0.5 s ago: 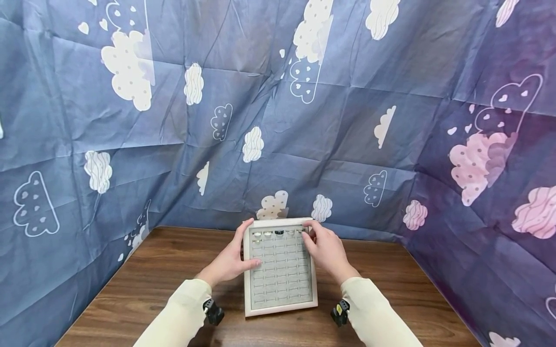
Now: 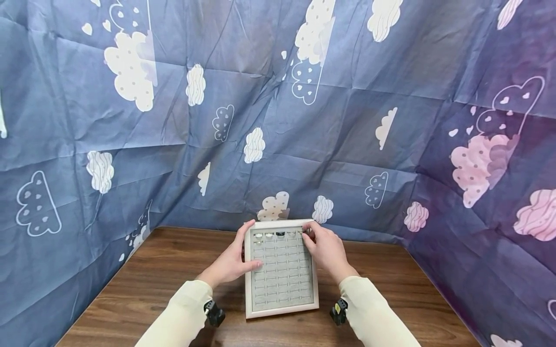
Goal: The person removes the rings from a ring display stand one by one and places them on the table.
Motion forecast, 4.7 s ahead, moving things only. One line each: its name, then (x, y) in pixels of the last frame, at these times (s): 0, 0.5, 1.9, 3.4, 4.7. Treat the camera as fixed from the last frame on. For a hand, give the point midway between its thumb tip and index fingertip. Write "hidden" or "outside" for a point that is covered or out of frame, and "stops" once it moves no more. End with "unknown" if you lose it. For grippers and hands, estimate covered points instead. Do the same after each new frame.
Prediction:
thin silver ring: (301, 233) (301, 232) (305, 233) (326, 247) (331, 279)
right hand: (312, 233) (311, 233) (316, 234) (337, 249) (341, 283)

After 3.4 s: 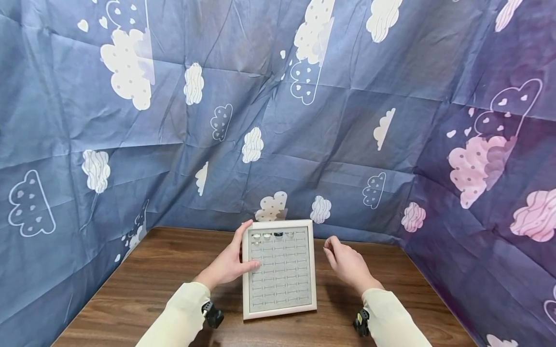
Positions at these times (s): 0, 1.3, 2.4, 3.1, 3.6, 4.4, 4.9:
thin silver ring: (324, 248) (329, 279) hidden hidden hidden (331, 281) (331, 281)
right hand: (335, 250) (339, 283) (331, 252) (309, 246) (298, 242) stops

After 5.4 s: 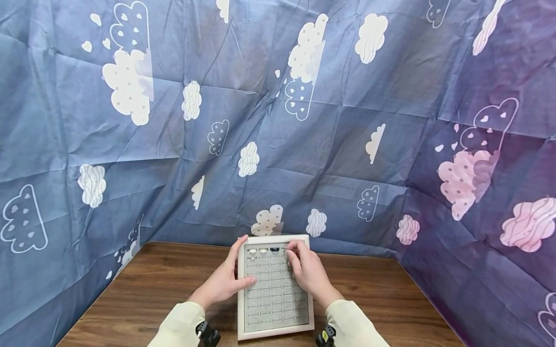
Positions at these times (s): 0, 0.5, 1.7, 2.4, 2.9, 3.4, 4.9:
thin metal ring: (287, 250) (293, 249) (336, 261) (338, 279) (337, 291) (338, 293) hidden
right hand: (296, 252) (302, 251) (346, 262) (348, 280) (346, 291) (346, 296) (335, 265)

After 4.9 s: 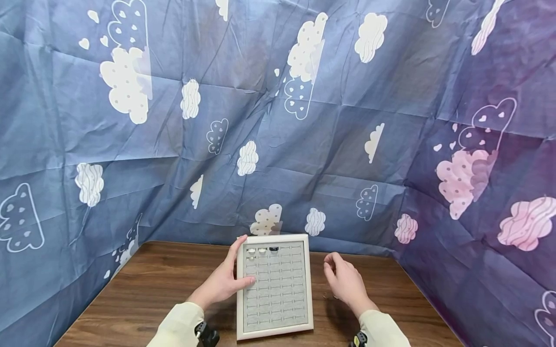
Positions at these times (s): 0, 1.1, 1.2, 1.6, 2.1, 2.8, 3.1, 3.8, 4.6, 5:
right hand: (334, 264) (311, 254) (308, 254) (296, 253) (287, 249) (284, 251) (283, 250) (283, 252) (285, 252) (292, 248)

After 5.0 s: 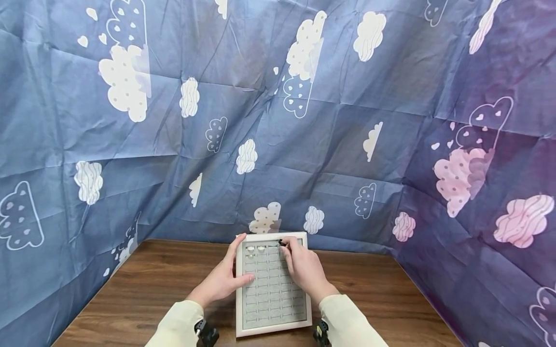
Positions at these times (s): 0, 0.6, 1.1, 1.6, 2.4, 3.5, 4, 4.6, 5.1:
black ring: (282, 243) (296, 247) (308, 250) (321, 256) (326, 279) (327, 306) stops
right hand: (291, 246) (305, 250) (316, 252) (329, 259) (336, 283) (337, 311) (337, 310) (326, 266) (306, 256)

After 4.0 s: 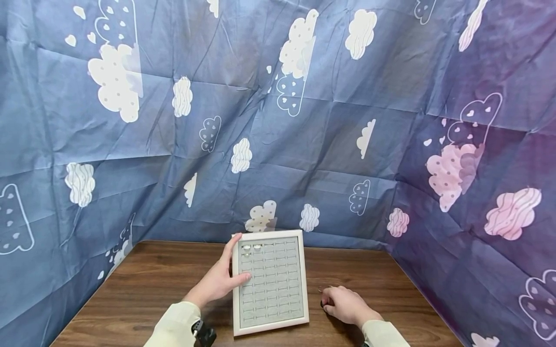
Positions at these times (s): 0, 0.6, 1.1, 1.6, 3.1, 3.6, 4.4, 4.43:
white ring: (257, 247) (257, 247) (257, 247) (257, 247) (257, 246) (261, 243) (277, 244) (277, 244)
right hand: (333, 307) (322, 264) (301, 254) (281, 249) (266, 247) (271, 243) (286, 246) (288, 246)

